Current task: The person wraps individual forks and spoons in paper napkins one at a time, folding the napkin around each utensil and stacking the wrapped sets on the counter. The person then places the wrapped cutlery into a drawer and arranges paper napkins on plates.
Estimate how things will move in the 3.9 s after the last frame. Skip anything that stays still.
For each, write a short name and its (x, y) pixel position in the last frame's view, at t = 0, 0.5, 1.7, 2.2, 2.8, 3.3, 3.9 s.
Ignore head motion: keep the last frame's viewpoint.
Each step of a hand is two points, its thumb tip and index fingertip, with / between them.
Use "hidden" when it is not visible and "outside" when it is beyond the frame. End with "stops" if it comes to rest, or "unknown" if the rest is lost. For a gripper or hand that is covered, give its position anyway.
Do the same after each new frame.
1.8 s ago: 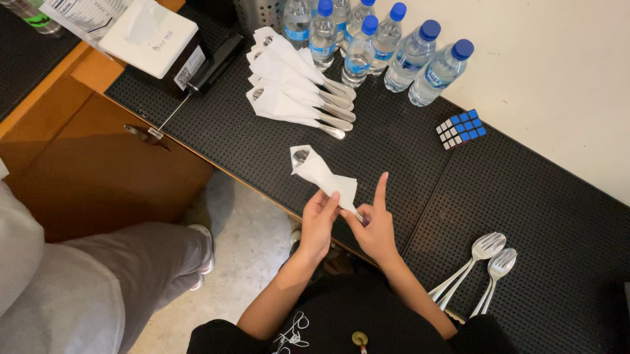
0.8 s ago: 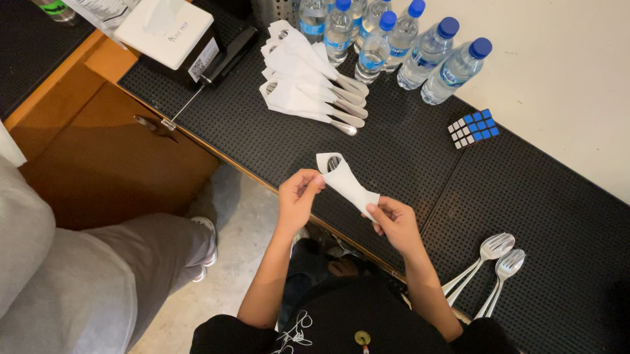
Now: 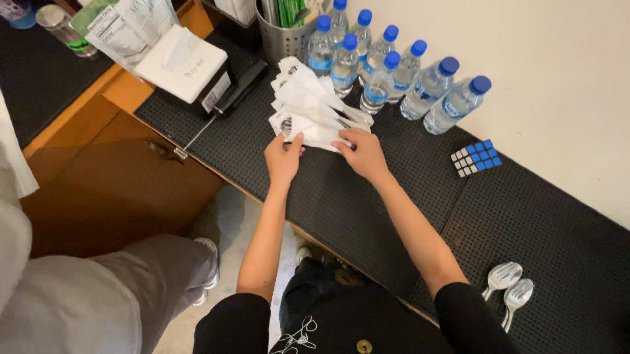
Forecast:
white paper napkin: hidden hidden outside (272, 124) (431, 223) (462, 272) (462, 279)
left hand: (301, 135)/(298, 134) (262, 110)/(260, 113) (262, 106)/(260, 109) (276, 137)/(276, 129) (417, 246)/(429, 231) (410, 252)/(438, 246) (413, 259)/(428, 255)
right hand: (335, 144)/(340, 135) (299, 97)/(299, 88) outside/(231, 1) (292, 158)/(293, 152) (432, 237)/(427, 236) (520, 303)/(507, 278) (514, 329)/(503, 309)

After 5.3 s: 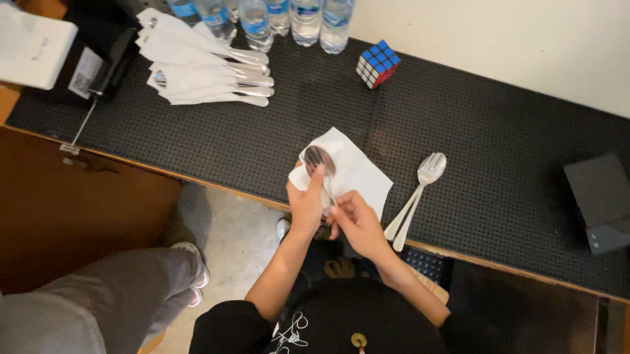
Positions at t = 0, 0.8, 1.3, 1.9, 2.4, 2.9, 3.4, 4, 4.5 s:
white paper napkin: (346, 175) (310, 152) (292, 152) (285, 152) (289, 160) (289, 153) stops
metal fork and spoon pair: (327, 183) (289, 167) (269, 156) (259, 153) (264, 161) (261, 156) (252, 151) (245, 148) (250, 149)
left hand: (320, 166)/(320, 159) (252, 158)/(258, 135) (238, 161)/(239, 146) (219, 163)/(241, 146) (233, 168)/(241, 155) (249, 175)/(251, 170) (248, 169)/(227, 135) (212, 150)/(218, 142) (240, 150)/(244, 141)
right hand: (332, 208)/(335, 204) (302, 189)/(309, 211) (277, 180)/(286, 206) (276, 174)/(290, 188) (282, 176)/(280, 189) (278, 181)/(281, 198) (274, 179)/(279, 202) (271, 175)/(271, 188) (274, 179)/(273, 191)

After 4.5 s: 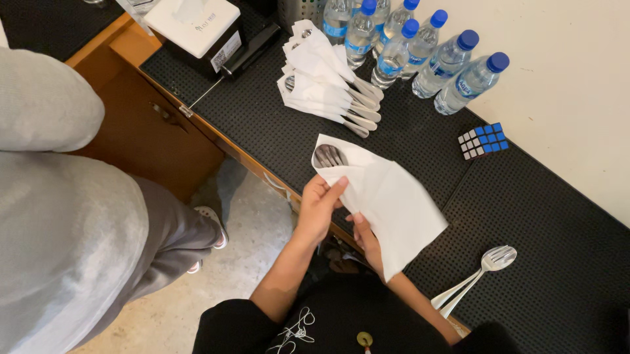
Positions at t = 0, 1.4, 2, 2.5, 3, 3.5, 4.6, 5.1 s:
white paper napkin: (380, 197) (355, 202) (350, 203) (356, 201) (352, 197) (357, 192) (350, 174) (352, 157)
metal fork and spoon pair: (342, 175) (347, 181) (352, 180) (360, 181) (344, 203) (357, 188) (357, 166) (357, 163)
left hand: (344, 180)/(349, 172) (317, 163)/(331, 191) (331, 185)/(325, 174) (352, 216)/(354, 209) (316, 186)/(353, 195) (357, 191)/(344, 178) (336, 153)/(331, 150) (370, 189)/(368, 170)
right hand: (358, 214)/(349, 222) (369, 209)/(372, 205) (378, 209)/(381, 206) (385, 210)/(388, 204) (380, 231)/(415, 185) (392, 217)/(447, 179) (382, 199)/(384, 190) (379, 190)/(385, 181)

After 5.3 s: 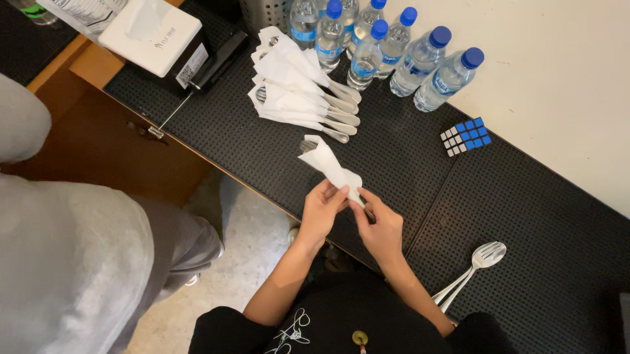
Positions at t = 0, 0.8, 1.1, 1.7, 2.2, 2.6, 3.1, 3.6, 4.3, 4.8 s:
white paper napkin: (331, 169) (313, 154) (297, 104) (291, 93) stops
metal fork and spoon pair: (334, 172) (318, 157) (300, 105) (301, 95) stops
white paper napkin: hidden hidden hidden hidden outside outside (216, 60) (375, 174) (452, 254) (454, 265)
left hand: (344, 188)/(348, 178) (321, 161)/(324, 159) (284, 104)/(273, 109) (229, 86)/(232, 84) (235, 97)/(240, 98) (235, 97)/(240, 98) (223, 100)/(231, 84) (363, 190)/(374, 190) (418, 244)/(421, 232) (405, 247)/(422, 243)
right hand: (354, 202)/(361, 188) (340, 174)/(336, 167) (323, 115)/(327, 109) (253, 57)/(250, 46) outside outside (244, 99)/(241, 92) (379, 187)/(381, 184) (496, 291)/(497, 271) (500, 309)/(495, 283)

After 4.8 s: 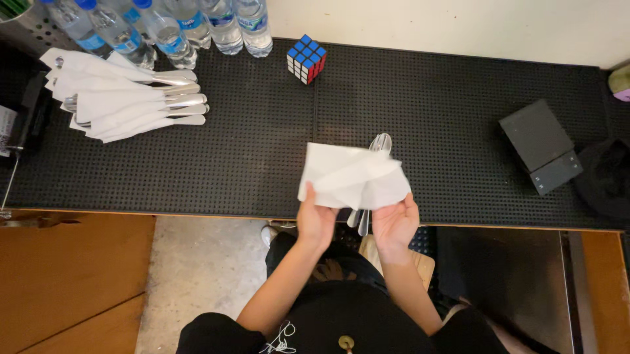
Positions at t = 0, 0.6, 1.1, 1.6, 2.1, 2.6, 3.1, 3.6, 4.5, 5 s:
white paper napkin: (352, 178) (299, 183) (293, 160) (226, 162) (160, 165) (166, 164) (162, 153) (190, 150) (153, 162) (152, 164)
metal fork and spoon pair: (371, 177) (369, 171) (297, 182) (242, 199) (184, 198) (203, 184) (160, 186) (209, 168) (191, 176) (197, 176)
left hand: (308, 187)/(324, 176) (265, 194)/(275, 179) (257, 194)/(266, 165) (212, 175)/(213, 170) (137, 176)/(142, 171) (159, 189)/(184, 190) (137, 179)/(124, 165) (159, 203)/(182, 172) (174, 179)/(151, 166) (178, 177)/(163, 169)
right hand: (409, 192)/(397, 174) (366, 183)/(372, 188) (316, 204)/(319, 202) (255, 210)/(256, 213) (237, 221)/(216, 202) (231, 212)/(206, 229) (232, 187)/(205, 198) (233, 197)/(224, 199) (230, 201)/(230, 214) (230, 206)/(218, 207)

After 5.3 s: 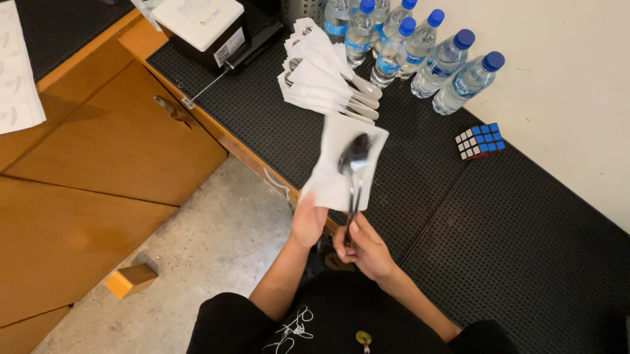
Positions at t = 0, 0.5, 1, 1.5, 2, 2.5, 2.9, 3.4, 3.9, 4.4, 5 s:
white paper napkin: (343, 163) (365, 171) (387, 218) (375, 202) (377, 214) (388, 207) (381, 201) (387, 213) (378, 191) (395, 213) (372, 211)
metal fork and spoon pair: (354, 185) (350, 212) (341, 216) (338, 201) (343, 203) (350, 189) (346, 189) (344, 191) (350, 181) (349, 184) (335, 187)
left hand: (308, 188)/(334, 171) (300, 189)/(335, 170) (322, 208)/(323, 191) (315, 180)/(321, 167) (325, 196)/(334, 174) (328, 196)/(330, 164) (330, 198)/(333, 165) (338, 215)/(333, 166) (308, 191)/(336, 178) (343, 208)/(335, 164) (342, 198)/(329, 161)
right hand: (355, 222)/(338, 213) (358, 233)/(332, 224) (353, 240)/(356, 263) (354, 245)/(351, 246) (352, 233)/(362, 259) (352, 224)/(341, 239) (346, 223)/(335, 205) (347, 228)/(340, 229) (354, 220)/(350, 242) (355, 224)/(346, 242) (349, 219)/(340, 230)

